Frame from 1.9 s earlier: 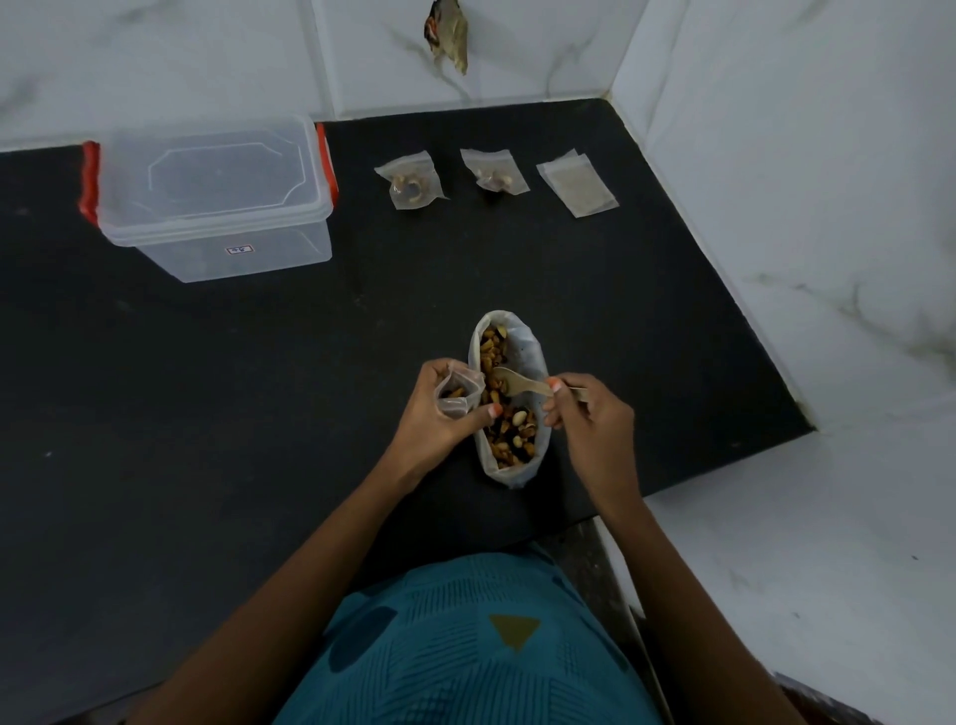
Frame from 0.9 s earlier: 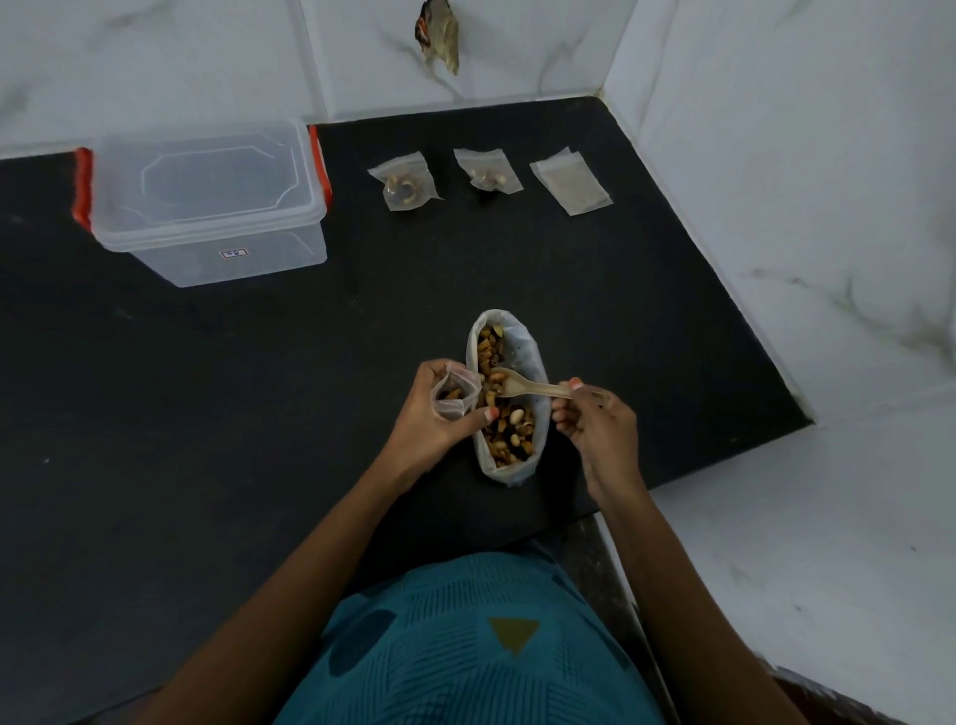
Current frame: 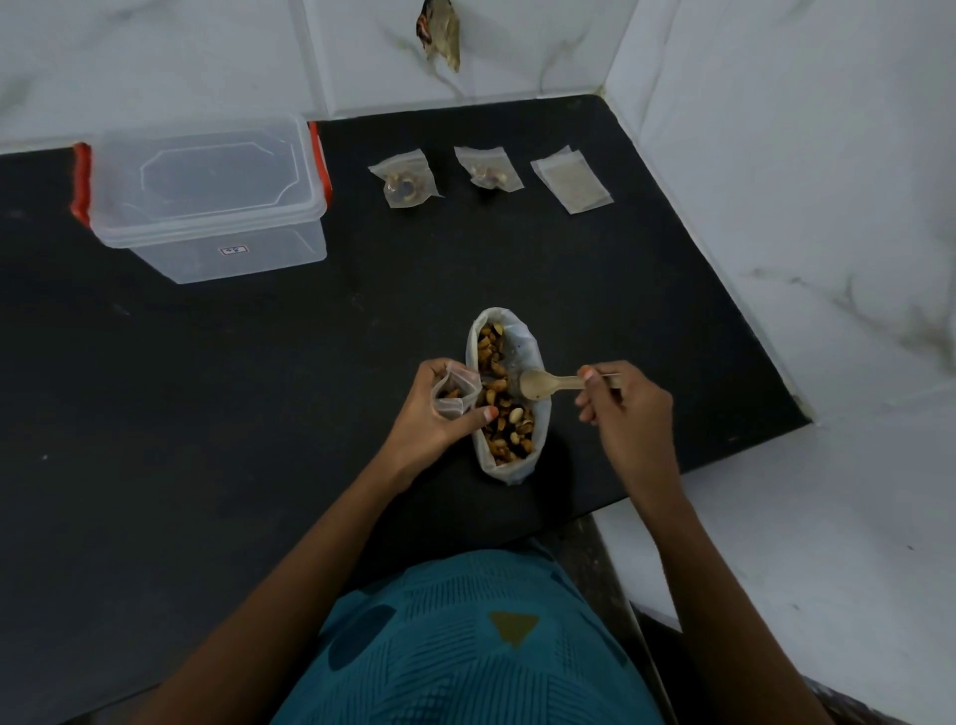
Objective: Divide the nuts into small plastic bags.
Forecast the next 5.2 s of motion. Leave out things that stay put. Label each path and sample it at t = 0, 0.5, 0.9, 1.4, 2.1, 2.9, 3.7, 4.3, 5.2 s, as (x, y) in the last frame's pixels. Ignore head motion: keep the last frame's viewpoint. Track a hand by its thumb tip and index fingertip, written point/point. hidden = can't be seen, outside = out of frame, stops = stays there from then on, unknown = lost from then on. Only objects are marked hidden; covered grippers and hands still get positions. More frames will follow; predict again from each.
wooden spoon: (565, 383) (535, 387) (545, 388) (558, 386) (560, 372) (509, 395) (533, 388) (544, 374) (569, 372)
small clear zip bag: (456, 392) (459, 392) (458, 391) (454, 393) (463, 383) (477, 373) (483, 384) (485, 381) (458, 373)
left hand: (489, 409)/(465, 369) (490, 411)/(469, 369) (491, 412)/(468, 369) (490, 411)/(468, 369) (499, 409)/(465, 352) (514, 393)/(482, 342) (524, 398)/(501, 346) (512, 400)/(498, 337) (485, 391)/(466, 336)
right hand: (588, 369)/(576, 373) (565, 380)/(551, 383) (580, 382)/(566, 384) (590, 377)/(575, 380) (612, 368)/(595, 367) (504, 391)/(494, 387) (558, 368)/(538, 363) (573, 367)/(557, 355) (592, 374)/(581, 364)

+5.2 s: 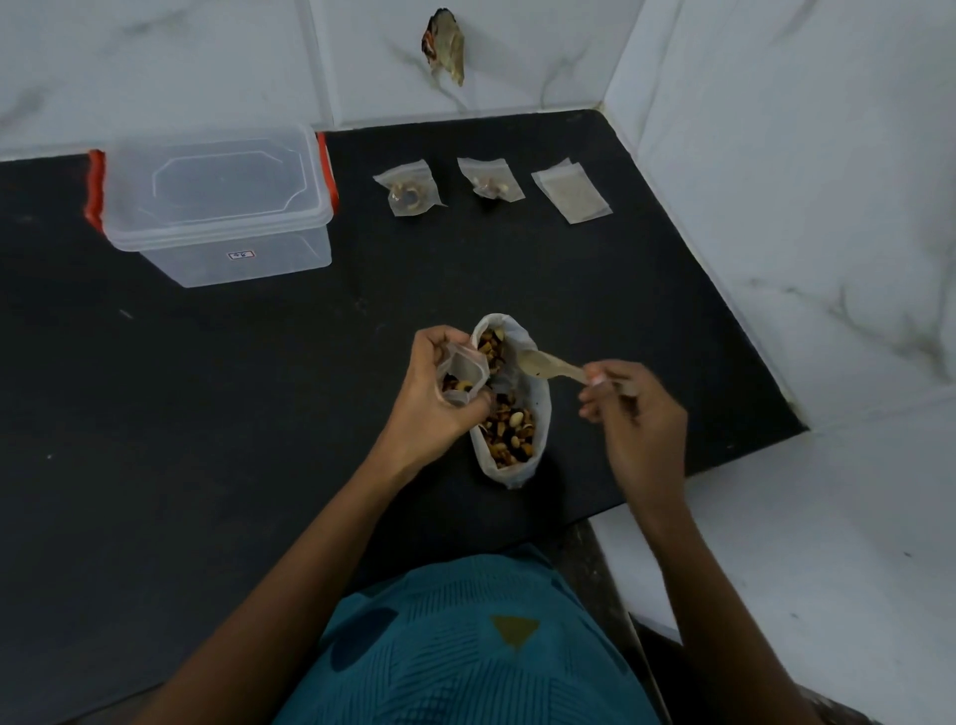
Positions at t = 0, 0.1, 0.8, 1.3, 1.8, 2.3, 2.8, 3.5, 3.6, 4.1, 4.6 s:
wooden spoon: (571, 372) (544, 389) (521, 440) stops
small clear zip bag: (462, 375) (454, 372) (477, 377) (498, 367) (497, 370) (499, 370) (498, 367) (497, 364) (505, 366) (512, 366) (520, 369)
left hand: (487, 394)/(469, 339) (482, 391)/(460, 337) (509, 397)/(490, 338) (479, 338)/(495, 313) (473, 310)/(489, 305) (471, 313)/(484, 308) (505, 336)/(502, 311) (499, 325)/(506, 319) (505, 331)/(515, 321) (497, 328)/(508, 320) (507, 334)/(518, 324)
right hand: (593, 377)/(582, 367) (556, 410)/(543, 395) (482, 433)/(488, 355) (520, 373)/(518, 353) (531, 341)/(537, 305) (527, 340)/(525, 313) (527, 331)/(527, 309) (526, 339)/(517, 313) (518, 344)/(516, 321) (527, 338)/(526, 318) (524, 342)/(523, 325)

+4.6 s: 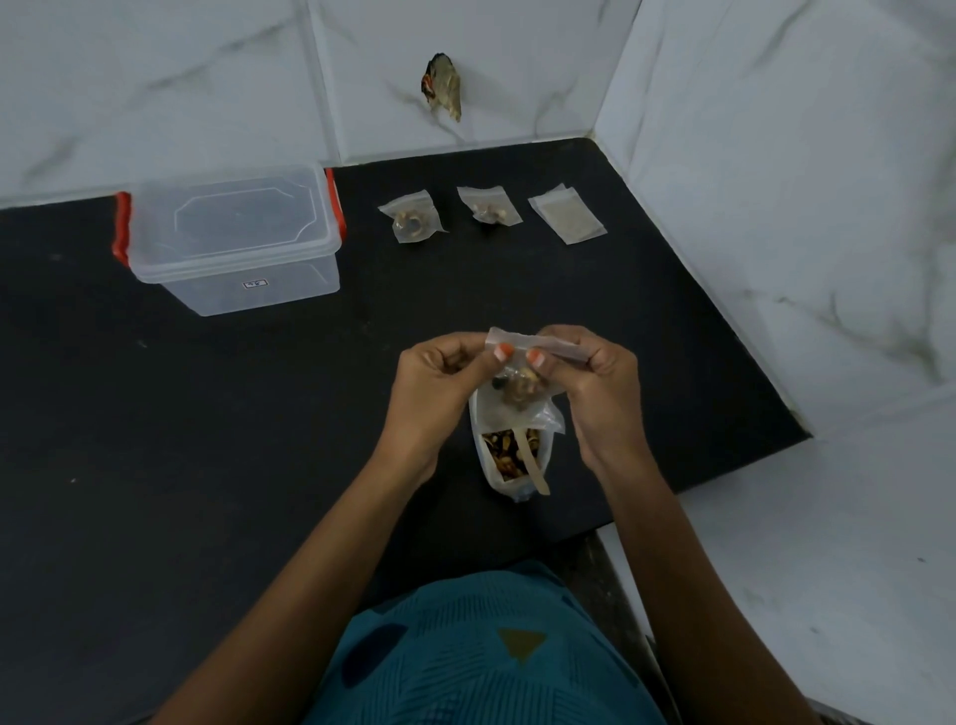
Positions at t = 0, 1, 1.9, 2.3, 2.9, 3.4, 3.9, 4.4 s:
small clear zip bag: (521, 381) (522, 392) (511, 374) (495, 360) (477, 308) (446, 282) (438, 284) (437, 285)
left hand: (508, 349)/(518, 339) (503, 346)/(510, 347) (494, 341)/(504, 331) (476, 323)/(482, 319) (443, 286)/(464, 276) (418, 270)/(398, 257) (410, 279)/(409, 269) (503, 229)/(505, 221)
right hand: (525, 355)/(523, 340) (531, 358)/(524, 348) (518, 348)/(517, 337) (530, 325)/(515, 316) (497, 286)/(487, 273) (473, 281)/(472, 262) (466, 270)/(454, 262) (553, 240)/(546, 233)

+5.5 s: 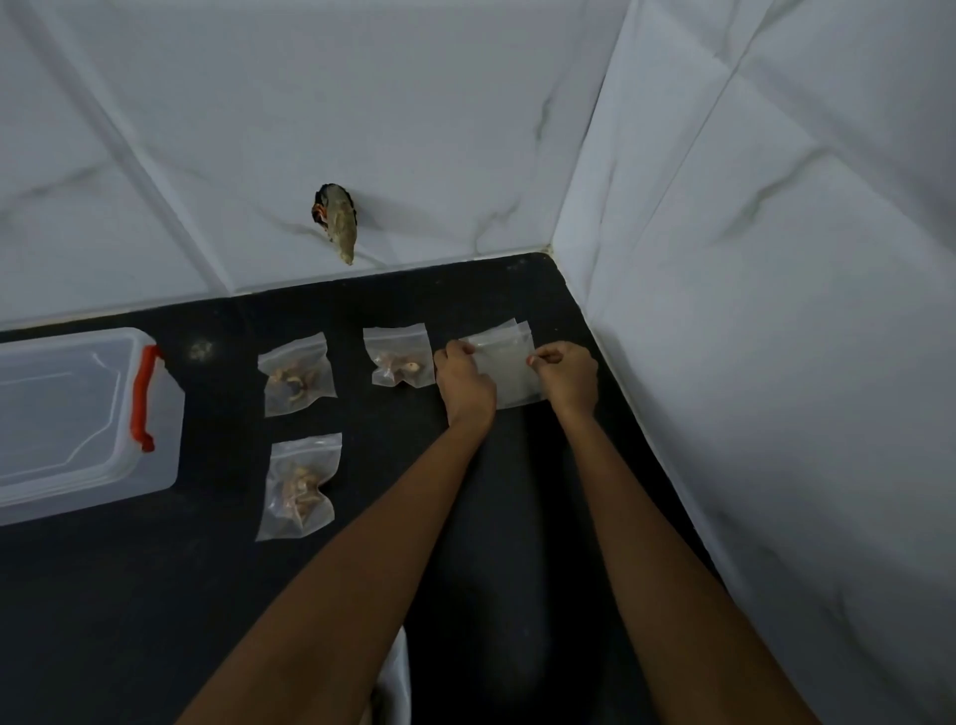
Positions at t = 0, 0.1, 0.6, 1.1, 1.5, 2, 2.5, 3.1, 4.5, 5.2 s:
small clear zip bag: (505, 366) (506, 366) (509, 380) (387, 549) outside outside outside outside outside outside
left hand: (474, 376)/(467, 346) (477, 377)/(467, 345) (488, 372)/(478, 364) (357, 534)/(346, 518) (215, 701)/(223, 680) outside outside outside outside outside
right hand: (532, 356)/(535, 349) (537, 356)/(540, 351) (535, 376)/(533, 369) (427, 546)/(431, 519) (293, 709)/(286, 681) outside outside outside/(209, 712) outside outside

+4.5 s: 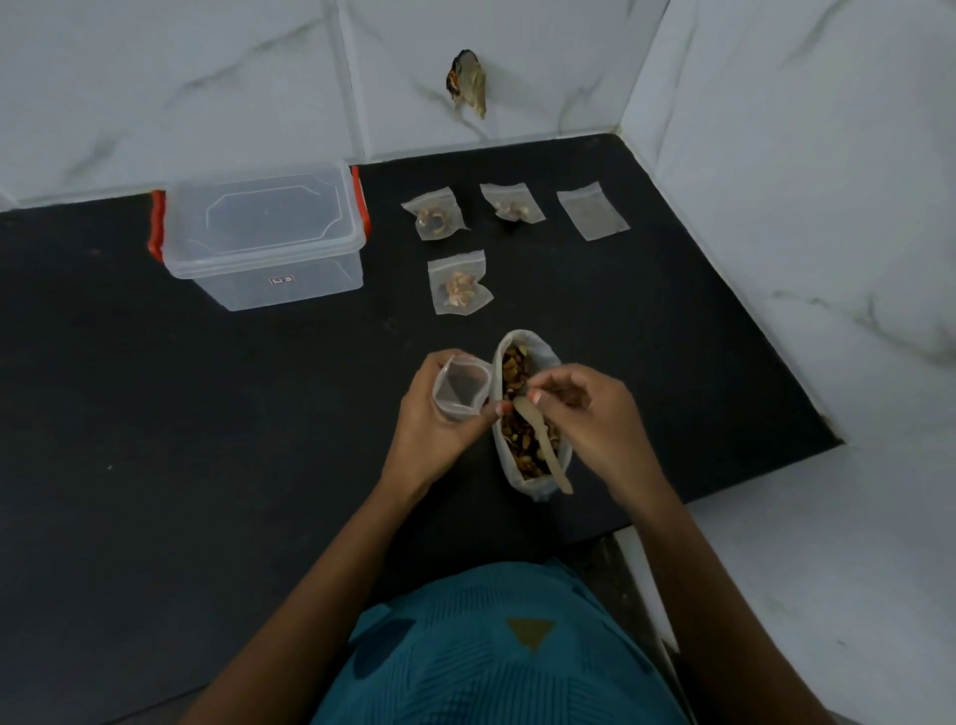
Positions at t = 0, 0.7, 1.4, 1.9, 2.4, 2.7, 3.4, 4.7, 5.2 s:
wooden spoon: (544, 441) (562, 405) (574, 421) (569, 421) (581, 422) (585, 423) (593, 422) (543, 418) (550, 396)
small clear zip bag: (463, 389) (469, 418) (485, 449) (486, 448) (486, 449) (487, 450) (476, 435) (504, 406) (497, 398)
left hand: (513, 404)/(480, 359) (503, 434)/(488, 377) (515, 469)/(512, 425) (518, 469)/(514, 422) (517, 470)/(515, 424) (519, 471)/(516, 423) (506, 467)/(492, 394) (541, 418)/(521, 380) (540, 416)/(509, 369)
right hand: (529, 391)/(523, 380) (563, 414)/(563, 395) (577, 413)/(574, 419) (572, 414)/(567, 420) (605, 409)/(589, 418) (620, 414)/(598, 414) (636, 415)/(614, 411) (527, 414)/(512, 401) (566, 400)/(554, 380)

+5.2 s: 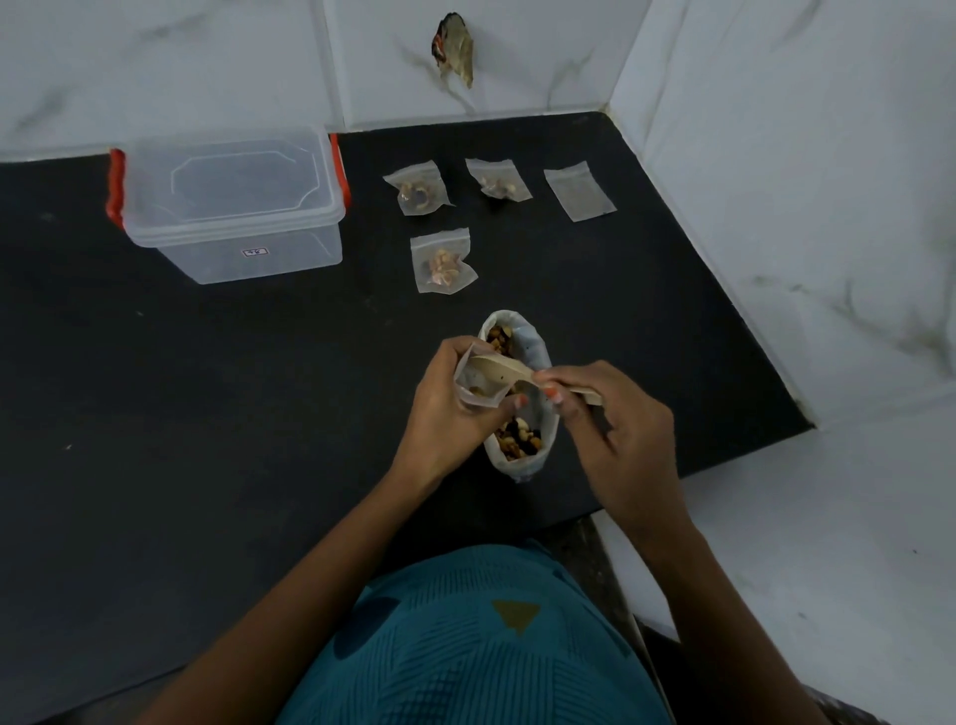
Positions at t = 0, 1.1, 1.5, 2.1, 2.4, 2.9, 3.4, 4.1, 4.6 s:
wooden spoon: (535, 378) (555, 399) (554, 388) (552, 382) (553, 378) (555, 384) (566, 385) (526, 382) (537, 367)
small clear zip bag: (481, 380) (468, 404) (470, 406) (472, 406) (473, 406) (467, 401) (459, 394) (487, 376) (477, 369)
left hand: (524, 398)/(494, 350) (499, 421)/(481, 383) (503, 423)/(487, 379) (503, 424)/(490, 380) (503, 425)/(487, 377) (496, 419)/(482, 368) (491, 417)/(472, 369) (531, 392)/(504, 349) (516, 385)/(490, 343)
right hand: (553, 382)/(540, 361) (578, 397)/(564, 390) (580, 383)/(563, 378) (587, 379)/(570, 375) (584, 371)/(569, 369) (589, 382)/(573, 377) (609, 384)/(592, 379) (519, 380)/(507, 365) (557, 371)/(545, 351)

